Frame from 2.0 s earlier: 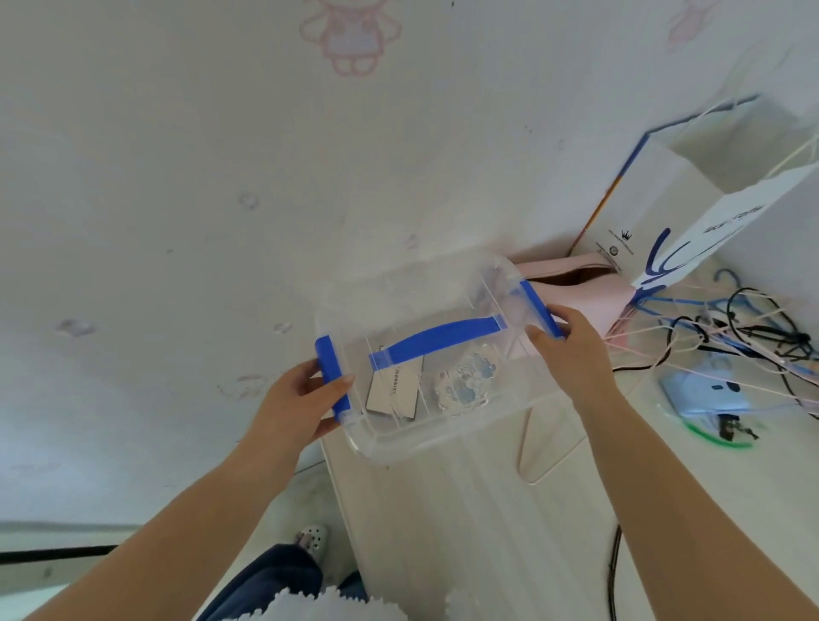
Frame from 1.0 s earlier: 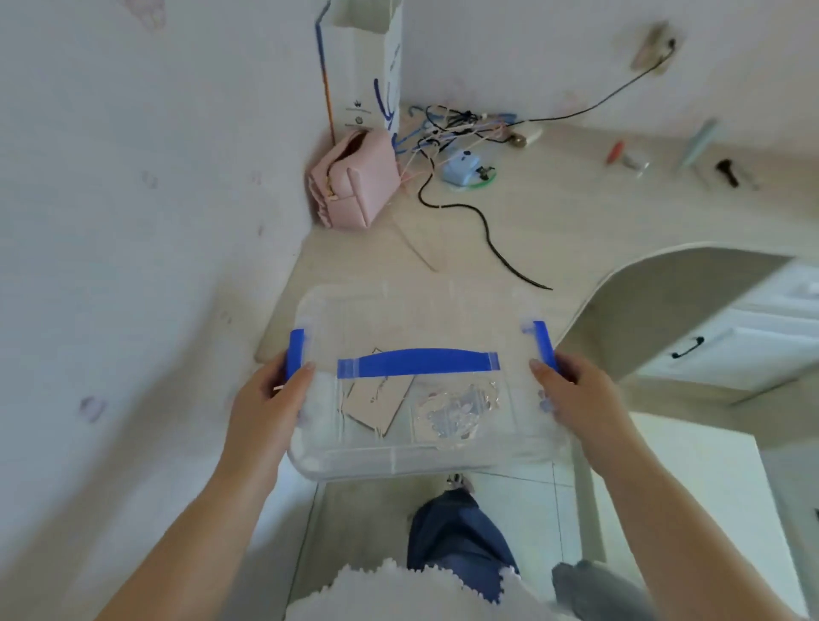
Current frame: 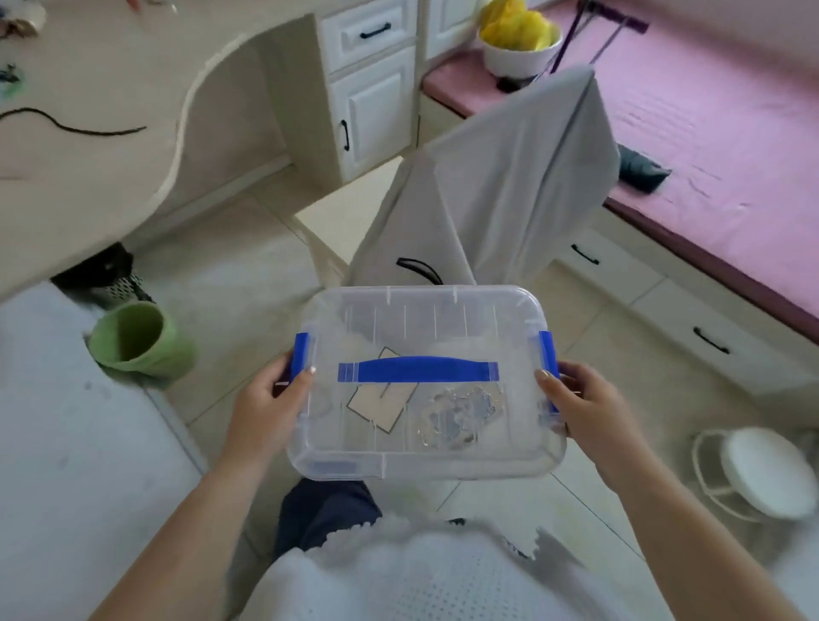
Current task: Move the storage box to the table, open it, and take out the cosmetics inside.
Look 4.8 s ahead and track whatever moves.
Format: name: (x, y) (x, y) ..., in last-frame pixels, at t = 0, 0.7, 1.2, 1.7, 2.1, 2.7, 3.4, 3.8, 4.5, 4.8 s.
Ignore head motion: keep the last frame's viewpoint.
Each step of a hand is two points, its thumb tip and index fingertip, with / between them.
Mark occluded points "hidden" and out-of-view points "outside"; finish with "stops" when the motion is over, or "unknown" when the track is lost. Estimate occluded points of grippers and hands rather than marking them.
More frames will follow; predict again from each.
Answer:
clear plastic storage box with blue latches: (425, 388) (664, 400) (740, 240) (746, 130) (707, 57) outside outside outside outside outside
clear lid with blue handle: (421, 373) (686, 382) (762, 214) (763, 103) (719, 32) outside outside outside outside outside
left hand: (310, 365)/(314, 350) (593, 320)/(598, 306) (686, 164)/(681, 155) (701, 71)/(696, 72) (660, 23)/(656, 23) outside outside outside outside outside
right hand: (536, 371)/(538, 366) outside outside outside (791, 25)/(785, 20) outside outside outside outside outside

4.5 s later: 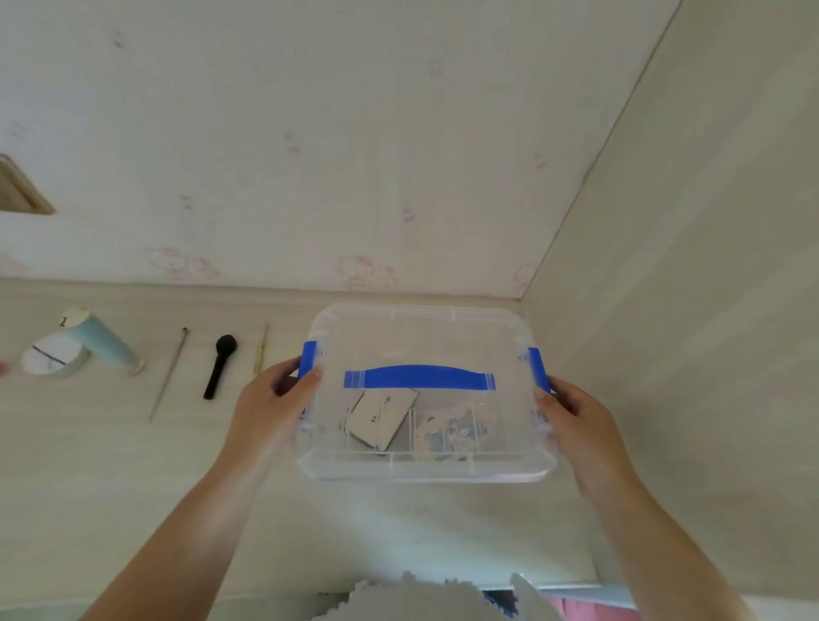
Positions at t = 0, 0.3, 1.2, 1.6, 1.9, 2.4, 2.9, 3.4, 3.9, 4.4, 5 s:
clear lid with blue handle: (420, 380) (423, 372) (424, 371) (424, 371) (424, 371) (424, 367) (437, 302) (420, 278) (418, 308) (415, 317) (418, 308)
left hand: (316, 366)/(322, 356) (322, 362)/(319, 354) (296, 361)/(295, 396) (299, 371)/(322, 386) (327, 410)/(311, 371) (352, 461)/(315, 373) (337, 313)/(319, 280) (355, 272)/(347, 230) (353, 282)/(343, 272) (349, 295)/(336, 284) (355, 284)/(338, 256)
right hand: (534, 389)/(533, 371) (530, 381)/(531, 362) (554, 379)/(555, 409) (545, 385)/(535, 375) (541, 397)/(546, 364) (496, 460)/(529, 381) (524, 311)/(557, 286) (489, 269)/(532, 249) (472, 284)/(509, 271) (473, 284)/(502, 279) (481, 277)/(496, 262)

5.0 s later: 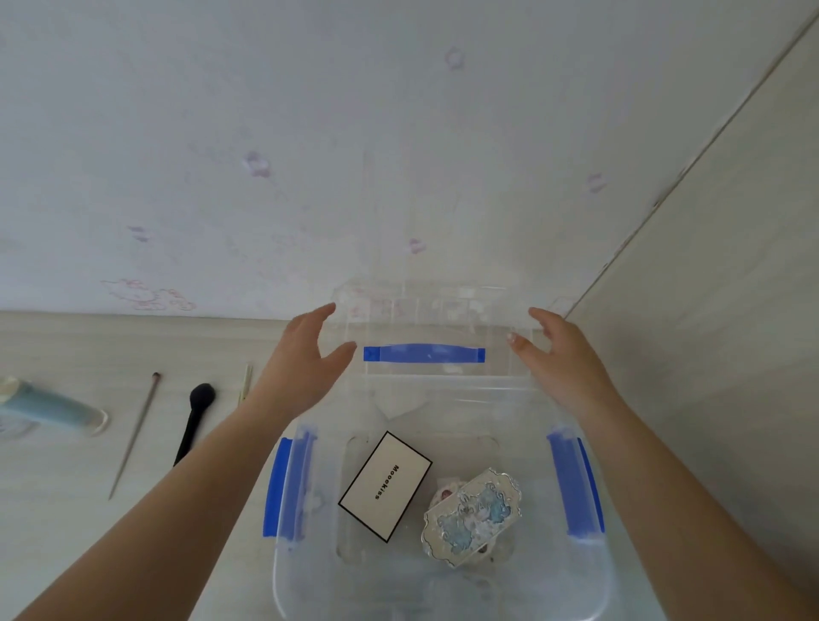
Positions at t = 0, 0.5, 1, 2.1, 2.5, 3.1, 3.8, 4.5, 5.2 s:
white rectangular palette with black border: (385, 487) (385, 487) (396, 479) (131, 542) outside outside outside outside outside
ornate blue and white palette: (471, 517) (471, 517) (461, 531) (284, 541) outside outside outside outside outside
left hand: (349, 339)/(329, 298) (421, 422)/(430, 376) (409, 505)/(370, 433) (185, 545)/(100, 554) outside outside outside outside (113, 487)/(131, 451)
right hand: (509, 330)/(528, 303) (478, 443)/(451, 407) (485, 520)/(442, 472) (349, 527)/(266, 482) (121, 615)/outside outside outside outside (180, 508)/(125, 476)

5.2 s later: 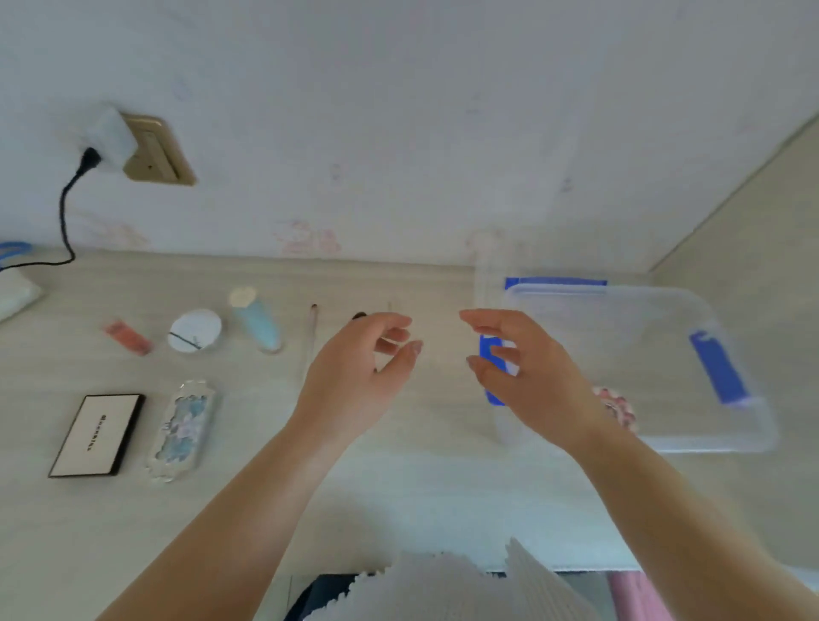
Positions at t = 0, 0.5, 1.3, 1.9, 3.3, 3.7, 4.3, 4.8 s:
round pink compact: (560, 399) (560, 399) (543, 399) (557, 383) (242, 443) (262, 446) (269, 427) (267, 422)
round white compact with pink flower pattern: (612, 411) (612, 411) (609, 418) (621, 401) (325, 410) (328, 436) (326, 424) (328, 419)
left hand: (414, 342)/(412, 321) (593, 372)/(573, 333) (538, 405)/(524, 371) (542, 379)/(538, 372) (242, 447)/(240, 424) (257, 449)/(278, 431) (288, 453)/(286, 396) (283, 437)/(276, 392)
right hand: (467, 358)/(459, 318) (626, 372)/(613, 341) (587, 429)/(588, 382) (614, 393)/(631, 393) (333, 391)/(357, 400) (345, 425)/(354, 439) (349, 420)/(346, 415) (352, 411)/(345, 403)

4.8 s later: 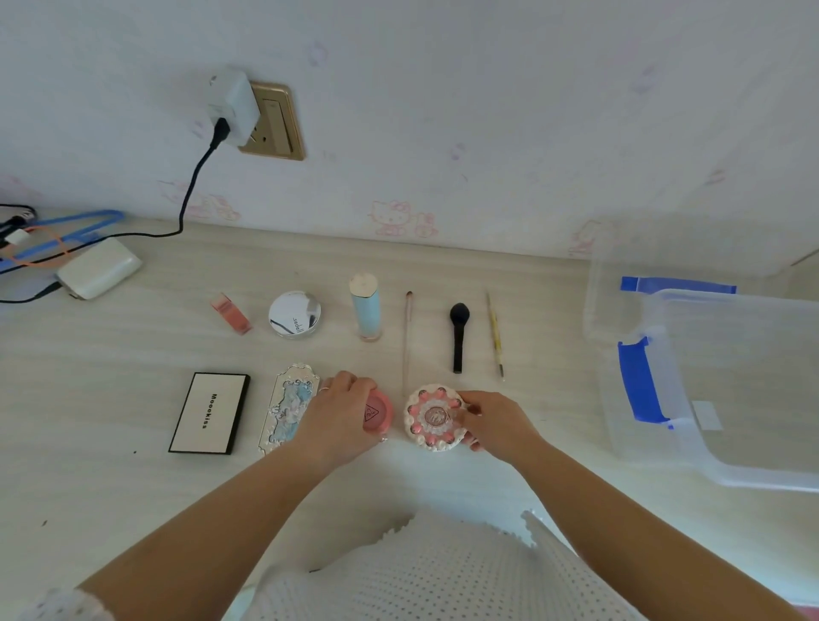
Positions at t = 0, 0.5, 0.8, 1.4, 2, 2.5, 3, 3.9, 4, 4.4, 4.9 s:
clear lid with blue handle: (678, 280) (678, 280) (678, 280) (678, 280) (678, 286) (721, 250) outside outside (818, 386) (803, 384) (806, 386)
left hand: (387, 430)/(375, 382) (395, 412)/(381, 360) (498, 322)/(486, 285) (653, 267)/(619, 245) (631, 270)/(576, 266) (648, 260)/(608, 214) (694, 296)/(712, 235) (677, 393)/(720, 371) (679, 393)/(714, 370) (674, 395)/(687, 362) (682, 391)/(672, 399)
right hand: (457, 409)/(445, 399) (465, 384)/(471, 362) (539, 317)/(533, 297) outside (777, 279)/(780, 258) outside outside outside outside outside outside

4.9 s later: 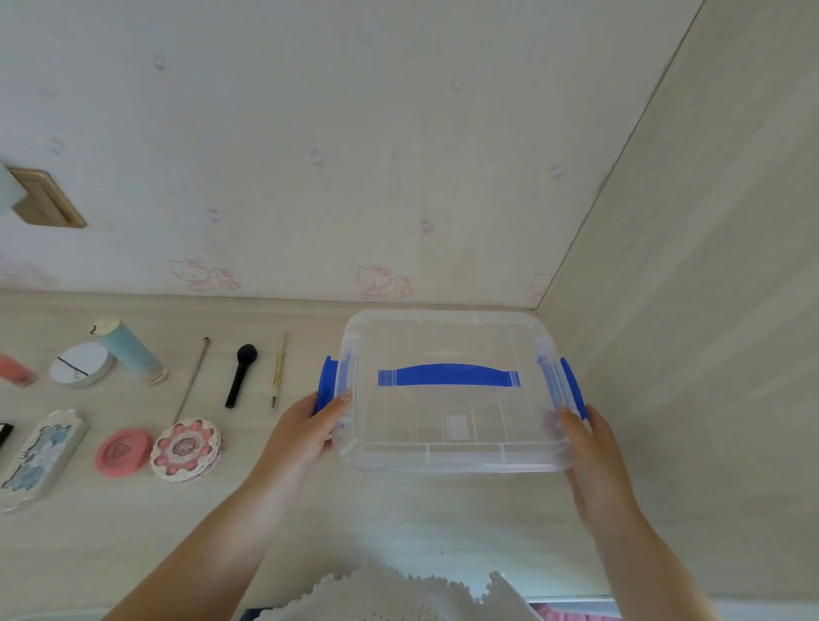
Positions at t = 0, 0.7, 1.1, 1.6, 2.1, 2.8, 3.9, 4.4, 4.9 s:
clear plastic storage box with blue latches: (448, 401) (448, 401) (448, 401) (448, 401) (419, 361) (443, 286) hidden hidden hidden
clear lid with blue handle: (449, 379) (449, 379) (449, 379) (449, 377) (423, 316) (443, 128) hidden hidden hidden
left hand: (350, 393)/(358, 403) (349, 395)/(353, 411) (350, 394)/(346, 411) (378, 420)/(366, 389) (313, 353)/(323, 331) (144, 257)/(157, 71) unknown
right hand: (553, 413)/(567, 401) (562, 407)/(555, 396) (560, 403)/(556, 393) (549, 413)/(544, 401) (543, 385)/(534, 370) outside/(699, 188) unknown

